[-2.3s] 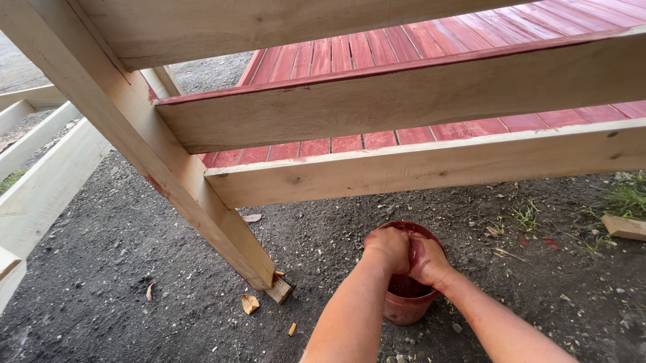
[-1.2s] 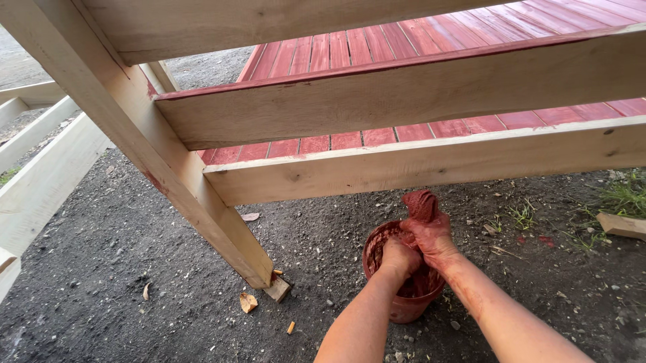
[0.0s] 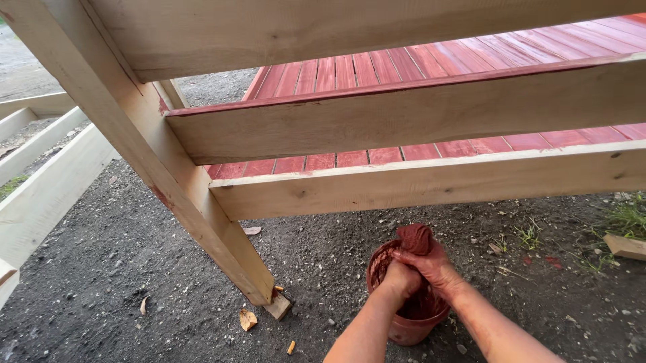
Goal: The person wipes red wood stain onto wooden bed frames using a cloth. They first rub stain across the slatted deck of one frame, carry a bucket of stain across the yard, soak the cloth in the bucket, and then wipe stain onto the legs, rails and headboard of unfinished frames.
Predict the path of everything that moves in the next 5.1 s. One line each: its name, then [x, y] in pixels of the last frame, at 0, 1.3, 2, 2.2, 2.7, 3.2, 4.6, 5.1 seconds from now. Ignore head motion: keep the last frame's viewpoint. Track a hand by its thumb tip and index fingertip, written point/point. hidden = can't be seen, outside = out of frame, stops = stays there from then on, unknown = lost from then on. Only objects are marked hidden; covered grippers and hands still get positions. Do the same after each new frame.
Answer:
red stain-soaked cloth: [415, 245] [405, 240] [389, 243] [389, 246] [394, 243] [392, 245] [422, 243] [422, 247]
left hand: [436, 255]/[435, 240] [432, 251]/[419, 234] [418, 245]/[401, 231] [419, 250]/[406, 236] [423, 251]/[411, 239] [421, 262]/[412, 249] [426, 257]/[426, 242] [428, 281]/[427, 259]
right hand: [397, 254]/[399, 232] [387, 281]/[392, 257] [411, 280]/[393, 256] [423, 253]/[403, 251] [413, 248]/[401, 249] [413, 253]/[400, 255] [426, 211]/[423, 212] [421, 223]/[422, 219]

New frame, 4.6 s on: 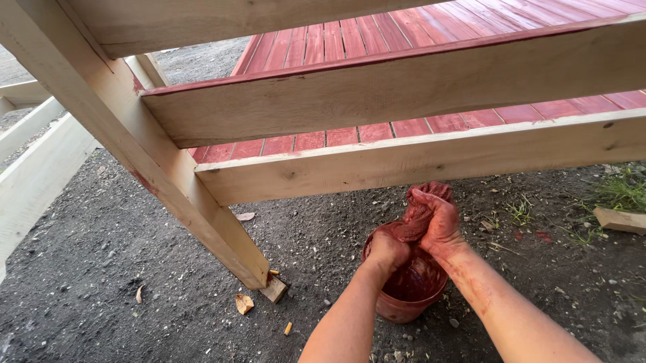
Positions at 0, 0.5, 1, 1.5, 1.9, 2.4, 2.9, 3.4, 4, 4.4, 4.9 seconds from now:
red stain-soaked cloth: [414, 222] [414, 225] [413, 221] [400, 215] [396, 210] [396, 216] [406, 213] [403, 198] [324, 207] [252, 242] [203, 244]
left hand: [418, 235]/[418, 221] [420, 259]/[420, 238] [414, 257]/[402, 226] [412, 253]/[397, 221] [410, 233]/[398, 208] [407, 222]/[398, 202] [399, 234]/[391, 214] [378, 233]/[371, 216] [302, 252]/[304, 247] [226, 263]/[239, 256] [186, 260]/[195, 253]
right hand: [418, 190]/[414, 191] [413, 202]/[413, 198] [413, 212]/[416, 191] [395, 240]/[394, 211] [406, 251]/[398, 213] [429, 234]/[419, 218] [444, 202]/[421, 200] [447, 172]/[409, 168] [363, 168]/[340, 165] [275, 188]/[254, 190] [236, 191]/[225, 185]

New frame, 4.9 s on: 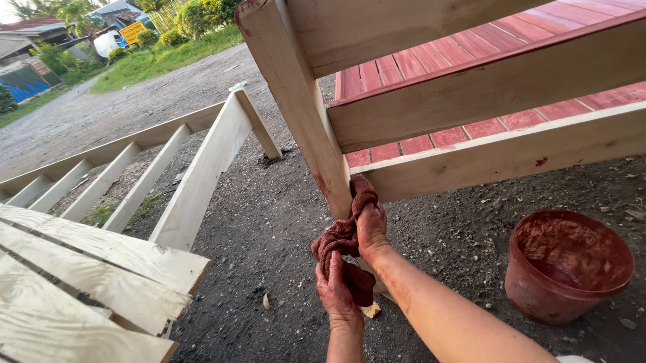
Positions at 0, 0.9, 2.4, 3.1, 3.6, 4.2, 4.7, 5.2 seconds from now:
red stain-soaked cloth: [343, 240] [365, 264] [368, 260] [380, 287] [367, 274] [386, 310] [385, 302] [388, 312]
left hand: [332, 254]/[335, 249] [333, 257]/[339, 253] [345, 249]/[352, 250] [364, 272]/[367, 275] [345, 256]/[352, 254] [377, 287]/[374, 293] [378, 288]/[375, 290] [385, 298]/[379, 299]
right hand: [368, 188]/[353, 185] [370, 229]/[359, 230] [364, 215]/[358, 208] [373, 244]/[368, 240] [364, 226]/[360, 222] [378, 266]/[363, 263] [372, 256]/[363, 257] [376, 277]/[363, 269]

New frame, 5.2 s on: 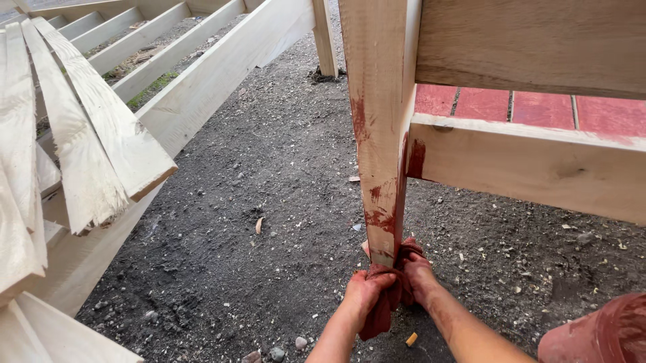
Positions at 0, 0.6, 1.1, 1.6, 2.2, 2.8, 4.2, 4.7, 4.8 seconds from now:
red stain-soaked cloth: [390, 290] [372, 267] [388, 228] [379, 198] [386, 202] [383, 234] [396, 192] [389, 188] [393, 184]
left hand: [392, 274]/[384, 270] [365, 248]/[364, 247] [385, 202]/[387, 198] [363, 171]/[365, 166] [374, 182]/[375, 181] [379, 209]/[375, 205] [373, 172]/[375, 170] [369, 155]/[376, 156] [371, 152]/[380, 153]
right hand: [393, 249]/[381, 234] [395, 228]/[390, 217] [410, 173]/[410, 170] [409, 146]/[414, 142] [400, 163]/[412, 156] [406, 200]/[415, 195] [425, 135]/[426, 136] [424, 127]/[431, 127] [437, 119]/[447, 122]

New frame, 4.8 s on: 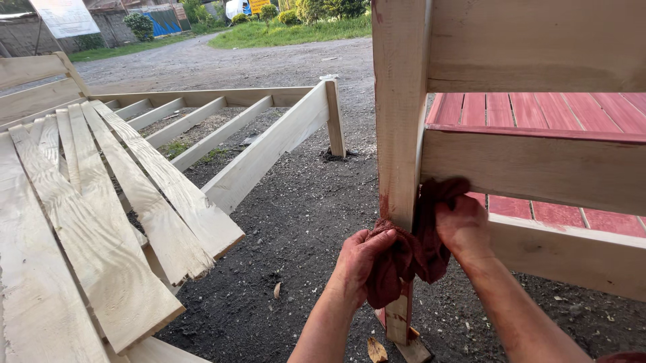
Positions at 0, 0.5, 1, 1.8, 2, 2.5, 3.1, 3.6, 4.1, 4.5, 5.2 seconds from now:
red stain-soaked cloth: [406, 256] [400, 252] [397, 253] [398, 255] [397, 257] [390, 211] [394, 199] [385, 229] [387, 287] [397, 254] [392, 288]
left hand: [391, 231]/[396, 232] [364, 222]/[377, 226] [385, 220]/[393, 223] [389, 223]/[393, 229] [388, 221]/[392, 225] [371, 185]/[380, 186] [366, 178]/[377, 182] [359, 203]/[368, 205] [373, 253]/[375, 257] [376, 223]/[378, 224] [383, 254]/[387, 256]
right hand: [437, 206]/[444, 208] [452, 216]/[436, 212] [420, 219]/[422, 216] [416, 224]/[413, 214] [413, 228]/[412, 213] [411, 172]/[428, 131] [415, 154]/[420, 123] [402, 213]/[417, 179] [409, 269]/[409, 255] [423, 234]/[417, 217] [421, 260]/[414, 250]

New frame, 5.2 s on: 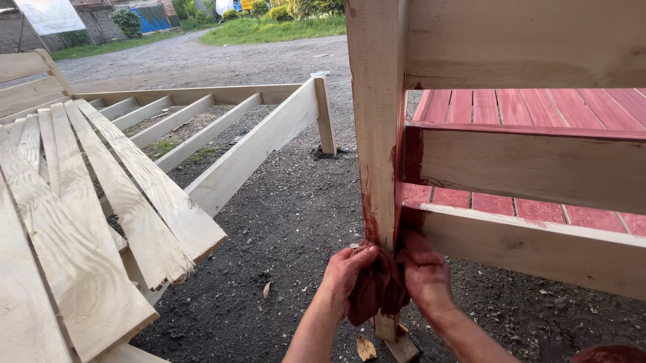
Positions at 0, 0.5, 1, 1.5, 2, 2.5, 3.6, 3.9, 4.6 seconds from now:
red stain-soaked cloth: [382, 282] [391, 253] [392, 258] [396, 240] [382, 247] [379, 216] [371, 237] [369, 200] [376, 301]
left hand: [372, 249]/[376, 250] [372, 216]/[384, 220] [375, 221]/[385, 228] [376, 205]/[385, 211] [359, 215]/[369, 220] [335, 205]/[344, 206] [348, 228]/[351, 236] [341, 201]/[347, 210] [355, 295]/[358, 295]
right hand: [411, 254]/[404, 244] [390, 220]/[387, 210] [395, 222]/[394, 218] [418, 193]/[423, 186] [407, 220]/[410, 210] [410, 183]/[402, 161] [375, 242]/[361, 220] [370, 209]/[357, 178] [380, 317]/[363, 291]

